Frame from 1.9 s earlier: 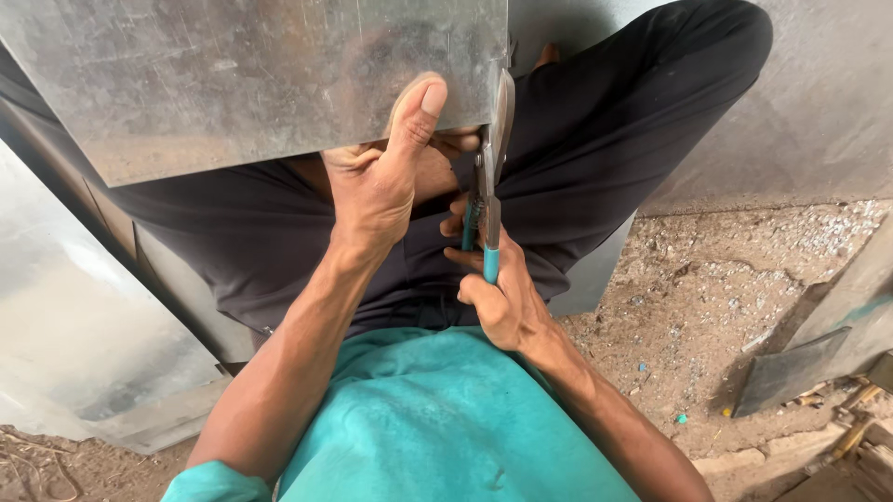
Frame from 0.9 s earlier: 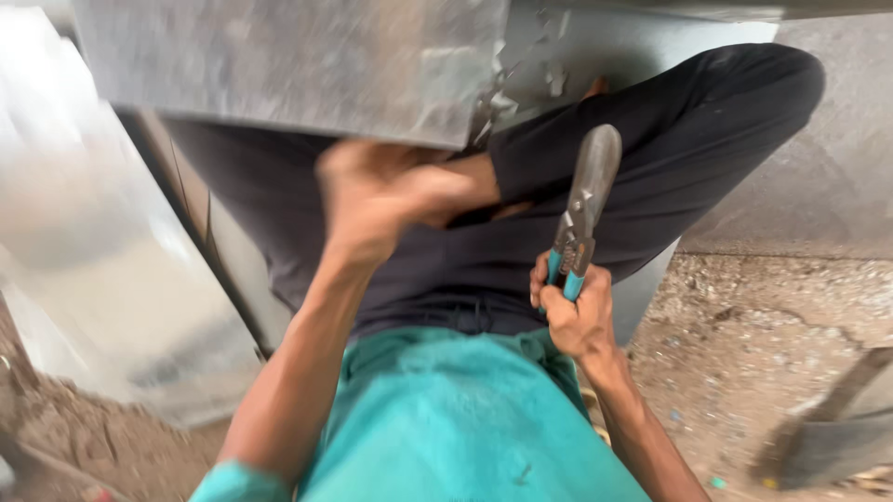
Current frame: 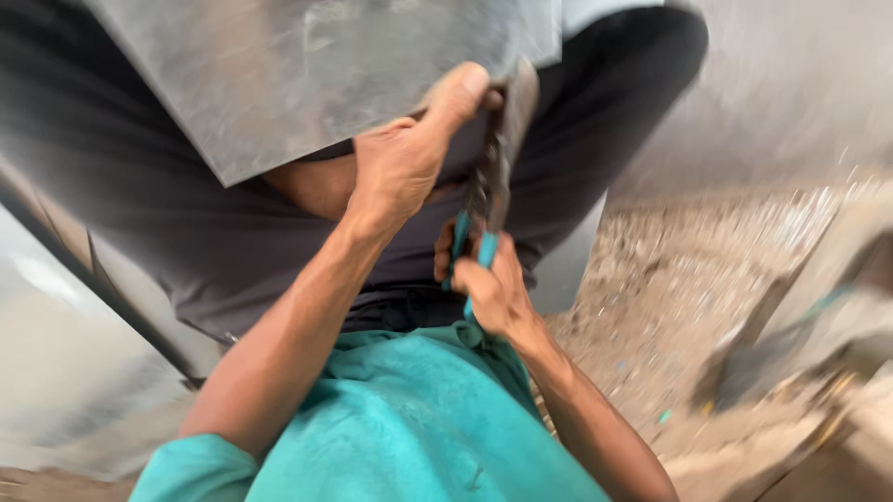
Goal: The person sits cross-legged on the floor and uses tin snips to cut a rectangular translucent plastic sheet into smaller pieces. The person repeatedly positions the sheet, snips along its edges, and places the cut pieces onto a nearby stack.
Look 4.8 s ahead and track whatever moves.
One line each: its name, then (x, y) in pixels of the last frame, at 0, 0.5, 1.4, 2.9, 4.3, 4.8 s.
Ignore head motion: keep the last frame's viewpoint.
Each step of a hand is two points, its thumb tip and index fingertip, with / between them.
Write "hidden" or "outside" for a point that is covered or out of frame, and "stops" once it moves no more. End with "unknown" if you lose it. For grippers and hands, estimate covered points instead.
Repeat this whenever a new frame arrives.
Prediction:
teal-handled tin snips: (493, 181) (349, 166) (515, 204) (479, 216) (454, 143) (499, 213)
rectangular shiny metal sheet: (314, 63) outside (284, 2) outside outside outside
left hand: (461, 87)/(467, 79) (186, 171)/(103, 102) (366, 153)/(348, 150) (452, 71)/(442, 45) outside (383, 69)/(401, 66)
right hand: (460, 268)/(446, 249) (412, 252)/(364, 208) (544, 283)/(516, 251) (481, 276)/(480, 275) (533, 202)/(530, 201) (522, 285)/(507, 266)

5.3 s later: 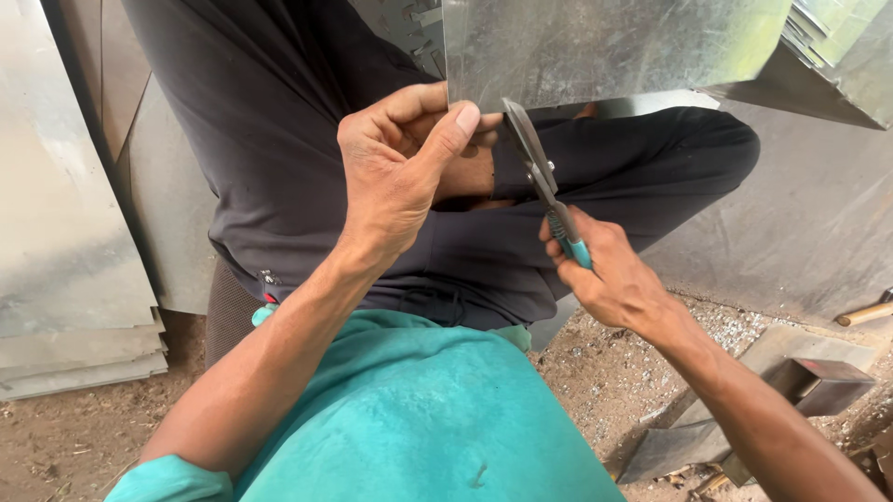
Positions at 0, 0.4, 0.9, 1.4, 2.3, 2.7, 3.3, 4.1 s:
teal-handled tin snips: (546, 185) (546, 179) (565, 215) (571, 207) (486, 158) (488, 157) (577, 218) (553, 216)
rectangular shiny metal sheet: (607, 42) (607, 52) (451, 21) (439, 38) outside outside outside outside
left hand: (472, 113)/(479, 97) outside/(427, 56) (611, 106)/(609, 94) (606, 116)/(606, 102) (419, 111)/(379, 5) (396, 107)/(392, 17) (597, 136)/(589, 119) (593, 120)/(575, 109)
right hand: (569, 264)/(553, 242) (582, 246)/(574, 243) (533, 299)/(520, 266) (538, 284)/(526, 270) (523, 269)/(477, 189) (521, 243)/(509, 226) (530, 287)/(521, 237) (559, 279)/(566, 267)

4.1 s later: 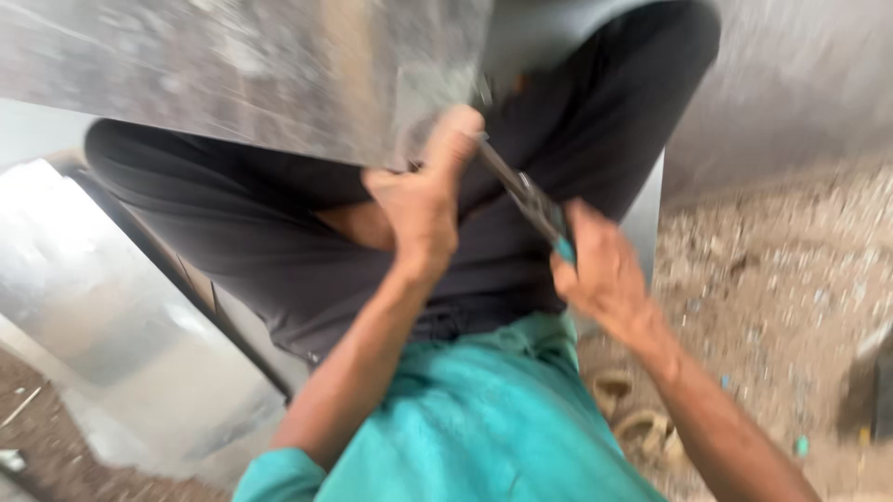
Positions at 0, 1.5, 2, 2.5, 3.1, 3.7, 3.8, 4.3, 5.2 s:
teal-handled tin snips: (527, 198) (446, 170) (448, 192) (380, 200) (464, 190) (472, 185) (469, 177) (501, 198) (509, 181)
rectangular shiny metal sheet: (258, 63) (159, 368) stops
rectangular shiny metal sheet: hidden outside outside outside (283, 109) (296, 154) (294, 152) (244, 151) (337, 131)
right hand: (564, 254)/(567, 239) (471, 236)/(462, 230) (468, 257)/(454, 249) (418, 271)/(403, 252) (473, 280)/(453, 237) (470, 274)/(463, 253) (465, 260)/(462, 250) (513, 264)/(509, 261) (500, 273)/(493, 268)

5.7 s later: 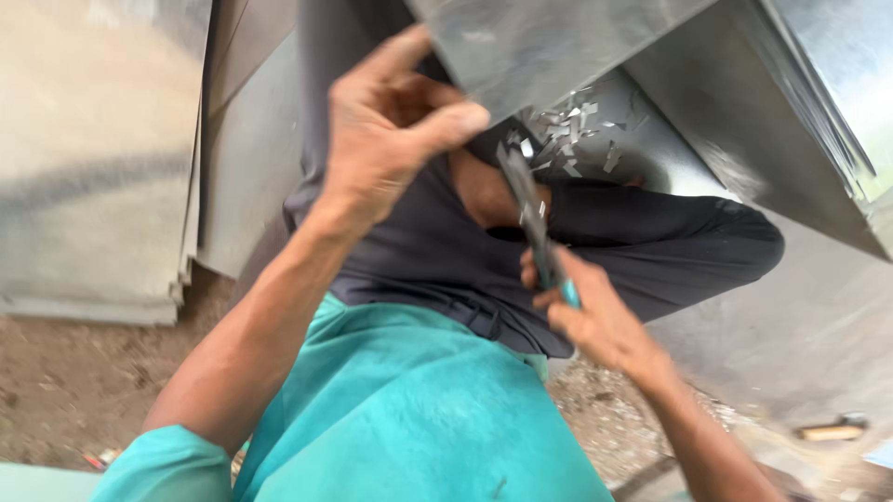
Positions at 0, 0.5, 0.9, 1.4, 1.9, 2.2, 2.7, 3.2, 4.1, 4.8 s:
teal-handled tin snips: (533, 223) (543, 183) (638, 279) (560, 282) (537, 231) (539, 245) (570, 278) (598, 242) (604, 282) (586, 252)
rectangular shiny metal sheet: (544, 39) (561, 31) (593, 107) (599, 113) (690, 147) (695, 136) (854, 95) (787, 120) hidden (704, 158)
left hand: (478, 101)/(452, 31) (476, 126)/(444, 30) (593, 209)/(585, 197) (468, 30)/(464, 41) (527, 165)/(500, 137) (558, 65)/(530, 65) (626, 109)/(619, 77) (554, 167)/(548, 140) unknown
right hand: (555, 311)/(527, 258) (575, 267)/(554, 240) (642, 341)/(638, 329) (567, 355)/(556, 321) (545, 315)/(532, 293) (555, 316)/(547, 311) (553, 334)/(545, 333) (622, 319)/(597, 276) (610, 337)/(604, 335) (587, 329)/(569, 296)

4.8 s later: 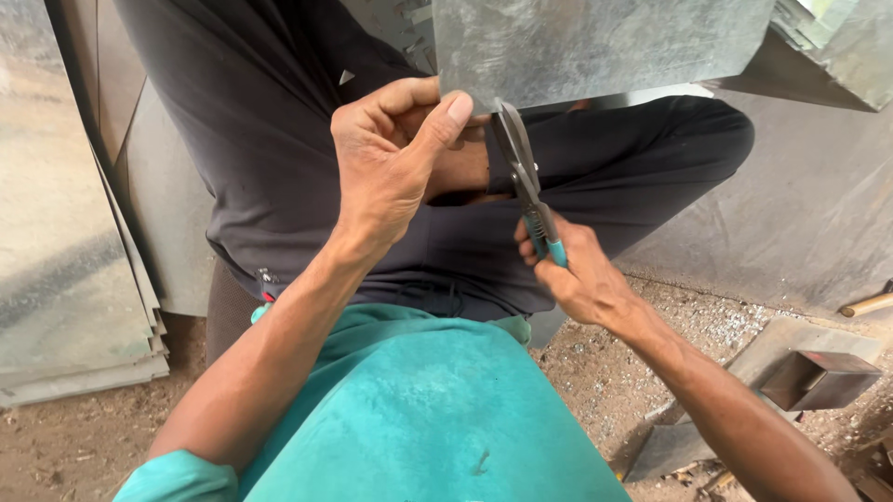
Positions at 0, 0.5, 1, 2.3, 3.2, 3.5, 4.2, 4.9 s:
teal-handled tin snips: (527, 188) (536, 177) (557, 209) (504, 169) (548, 218) (570, 215) (553, 193) (532, 186)
rectangular shiny metal sheet: (600, 45) (589, 64) (410, 38) (508, 20) (456, 23) (476, 2) outside outside
left hand: (460, 112)/(465, 99) (430, 20)/(425, 68) (576, 102)/(579, 89) (444, 119)/(401, 20) (447, 82)/(454, 70) (622, 139)/(612, 126) (597, 104)/(570, 95) outside
right hand: (546, 268)/(523, 239) (570, 245)/(561, 244) (527, 289)/(515, 259) (535, 264)/(495, 199) (531, 278)/(523, 276) (523, 279)/(518, 231) (562, 264)/(572, 253) (509, 247)/(505, 236)

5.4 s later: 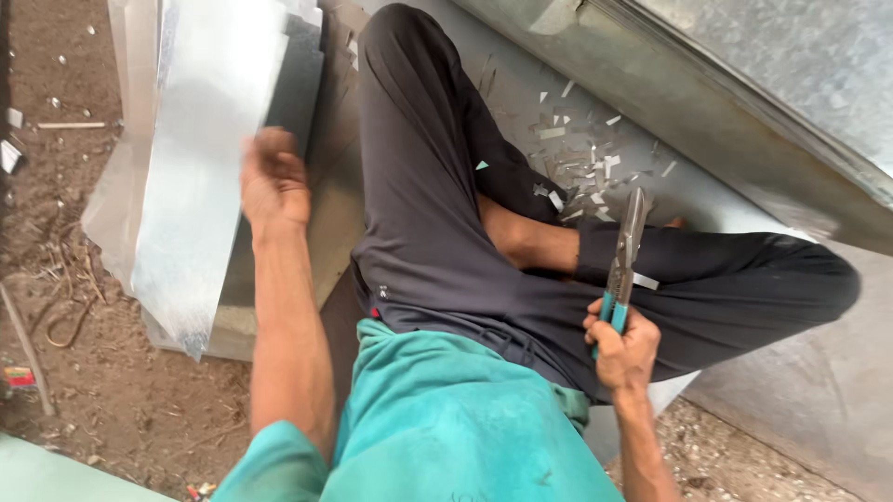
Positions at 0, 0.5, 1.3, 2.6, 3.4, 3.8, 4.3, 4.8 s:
teal-handled tin snips: (622, 265) (625, 269) (560, 234) (624, 285) (621, 297) (633, 299) (625, 299) (644, 292)
rectangular shiny metal sheet: (209, 160) (256, 188) stops
rectangular shiny metal sheet: (795, 56) (763, 87) (726, 123) (462, 155) (440, 95) (479, 120) (482, 108) (500, 134)
right hand: (598, 323)/(592, 310) (596, 330)/(590, 319) (548, 312)/(539, 292) (579, 341)/(576, 333) (589, 356)/(581, 349) (610, 354)/(597, 344) (620, 349)/(613, 336) (588, 349)/(586, 322)

